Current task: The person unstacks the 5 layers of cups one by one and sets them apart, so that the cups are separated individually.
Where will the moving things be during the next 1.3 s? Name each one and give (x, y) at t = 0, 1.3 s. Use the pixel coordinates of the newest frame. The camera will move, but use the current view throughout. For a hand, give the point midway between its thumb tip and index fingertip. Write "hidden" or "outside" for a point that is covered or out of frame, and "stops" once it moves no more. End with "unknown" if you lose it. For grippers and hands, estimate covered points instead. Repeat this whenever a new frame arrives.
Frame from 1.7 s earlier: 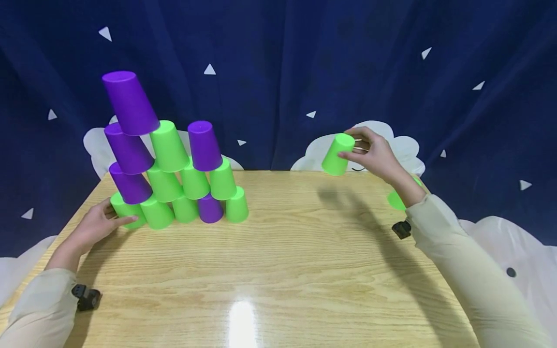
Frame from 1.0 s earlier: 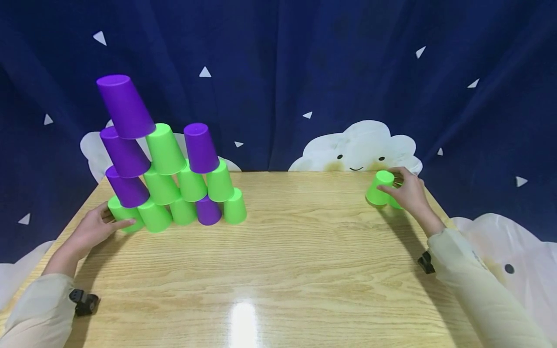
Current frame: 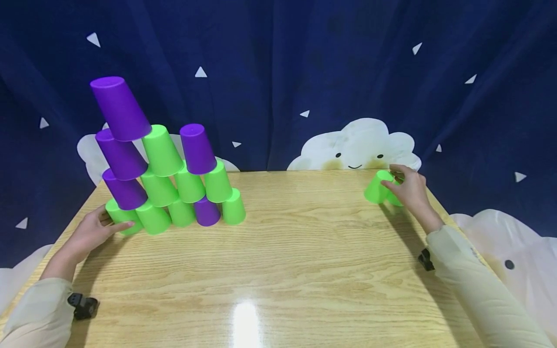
right hand: (389, 175) (220, 100)

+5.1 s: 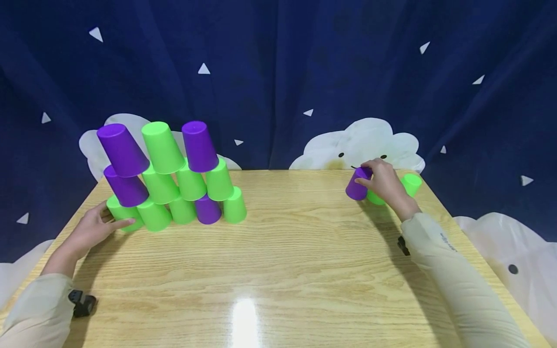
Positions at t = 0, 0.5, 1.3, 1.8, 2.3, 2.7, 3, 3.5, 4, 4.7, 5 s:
purple plastic cup: (200, 146) (200, 146) (200, 146) (199, 146) (199, 145) (228, 133) (279, 141) (327, 172) (335, 185) stops
right hand: (361, 174) (363, 171) (271, 141) (199, 130) (198, 129) (232, 117) (288, 126) (333, 160) (340, 173) (344, 171) (335, 160)

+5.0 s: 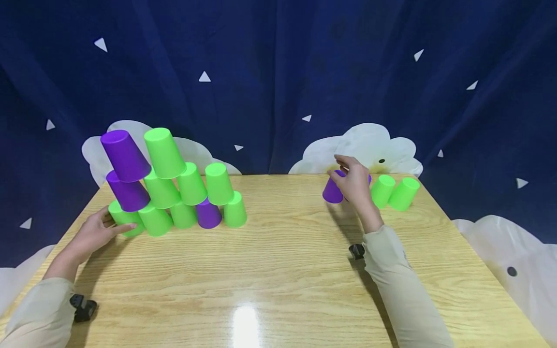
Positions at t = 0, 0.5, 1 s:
right hand: (334, 164) (244, 130) (160, 133)

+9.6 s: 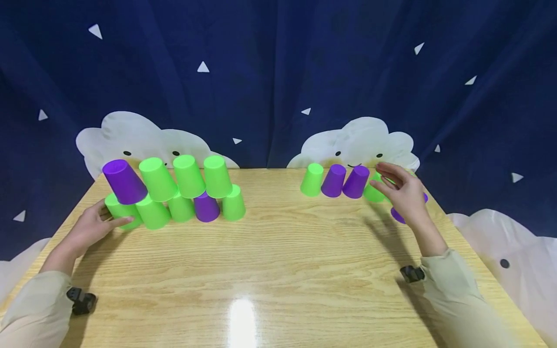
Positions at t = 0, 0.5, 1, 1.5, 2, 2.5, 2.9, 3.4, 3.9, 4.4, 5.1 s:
green plastic cup: (218, 176) (218, 176) (218, 177) (224, 174) (249, 178) (305, 190) (348, 194) (383, 202) (387, 203) stops
right hand: (376, 173) (276, 152) (216, 162) (222, 163) (249, 169) (306, 181) (352, 185) (387, 192) (393, 192) (397, 185) (297, 154)

